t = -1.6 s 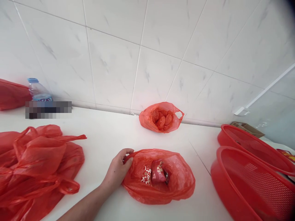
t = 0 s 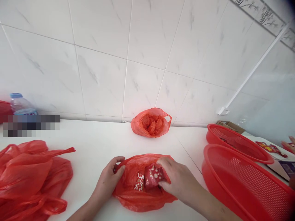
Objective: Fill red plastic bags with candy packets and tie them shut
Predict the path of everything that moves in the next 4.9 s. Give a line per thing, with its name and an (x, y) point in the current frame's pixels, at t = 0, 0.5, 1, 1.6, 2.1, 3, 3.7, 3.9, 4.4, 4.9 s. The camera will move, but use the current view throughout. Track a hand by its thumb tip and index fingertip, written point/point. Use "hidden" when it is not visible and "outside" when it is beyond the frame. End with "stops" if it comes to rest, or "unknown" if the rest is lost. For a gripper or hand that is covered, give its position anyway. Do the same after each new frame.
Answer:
red plastic bag: (144, 184) (150, 174) (159, 160) (155, 163) (153, 167) (150, 166) (152, 166) (151, 167) (152, 171) (148, 175)
red dotted candy packet: (156, 176) (143, 175) (152, 163) hidden hidden hidden hidden hidden hidden hidden
left hand: (125, 165)/(125, 159) (127, 155)/(127, 147) (130, 143)/(130, 129) (125, 134)/(129, 122) (136, 125)/(141, 109) (148, 148)/(148, 147) (146, 156)/(153, 150) (143, 152)/(150, 149) (142, 152)/(142, 158) (151, 158)/(150, 161)
right hand: (166, 181)/(159, 169) (177, 160)/(176, 164) (190, 141)/(190, 141) (180, 142)/(180, 124) (163, 138)/(160, 135) (152, 152)/(149, 150) (159, 150)/(157, 149) (159, 150)/(157, 148) (163, 146)/(163, 155) (147, 162)/(143, 156)

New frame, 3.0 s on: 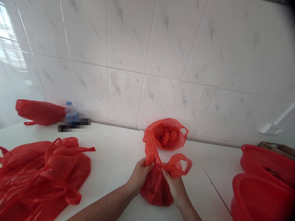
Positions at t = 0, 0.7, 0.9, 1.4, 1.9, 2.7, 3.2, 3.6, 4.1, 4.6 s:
red plastic bag: (158, 183) (159, 183) (158, 184) (159, 189) (154, 193) (156, 197) (160, 205) (164, 202) (169, 205) (161, 198)
left hand: (157, 161)/(158, 160) (153, 169)/(162, 164) (151, 164)/(159, 163) (150, 165)/(150, 171) (160, 174)/(158, 176) (153, 164)/(157, 167) (162, 182)/(168, 185) (158, 187)/(167, 189) (164, 196)/(173, 199) outside/(189, 213)
right hand: (162, 167)/(159, 163) (169, 165)/(167, 165) (169, 166)/(167, 163) (174, 162)/(174, 173) (154, 177)/(152, 169) (160, 171)/(157, 177) (164, 176)/(160, 169) (170, 169)/(165, 168) (174, 170)/(175, 166) (167, 175)/(167, 174)

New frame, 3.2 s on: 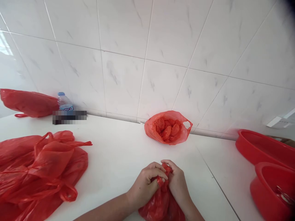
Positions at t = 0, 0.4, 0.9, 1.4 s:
red plastic bag: (161, 201) (165, 199) (170, 202) (163, 195)
left hand: (163, 179)/(170, 183) (159, 183)/(169, 185) (166, 195)/(176, 197) outside/(194, 216)
right hand: (165, 171)/(160, 164) (173, 165)/(167, 164) (176, 165)/(177, 161) (168, 170)/(168, 168)

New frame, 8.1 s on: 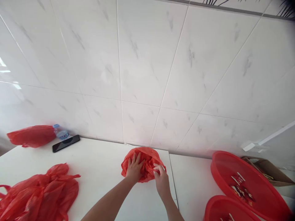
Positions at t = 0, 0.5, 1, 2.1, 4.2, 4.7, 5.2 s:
red plastic bag: (156, 166) (152, 197) outside outside (138, 216) outside outside
left hand: (142, 173)/(145, 161) (143, 164)/(146, 154) outside/(127, 209) outside (120, 208)/(121, 207) (121, 213)/(122, 208) (123, 220)/(122, 212)

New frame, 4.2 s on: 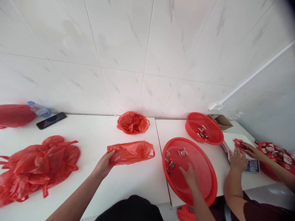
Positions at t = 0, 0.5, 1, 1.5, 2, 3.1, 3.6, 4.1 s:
red plastic bag: (131, 153) (132, 154) (131, 157) (130, 153) (130, 154) (127, 158) (127, 153) (126, 163)
handful of small candy packets: (170, 165) (169, 163) (144, 159) (129, 154) (129, 154) (129, 154) (126, 152) (123, 159)
left hand: (117, 151)/(118, 150) (118, 151)/(119, 150) (120, 155)/(119, 153) (119, 156)/(119, 153) (118, 160)/(117, 160) (116, 164)/(117, 157) (105, 148)/(105, 141) (99, 159)/(102, 160)
right hand: (180, 166)/(187, 162) (170, 167)/(167, 160) (146, 161)/(143, 156) (182, 148)/(181, 145) (220, 148)/(216, 144) unknown

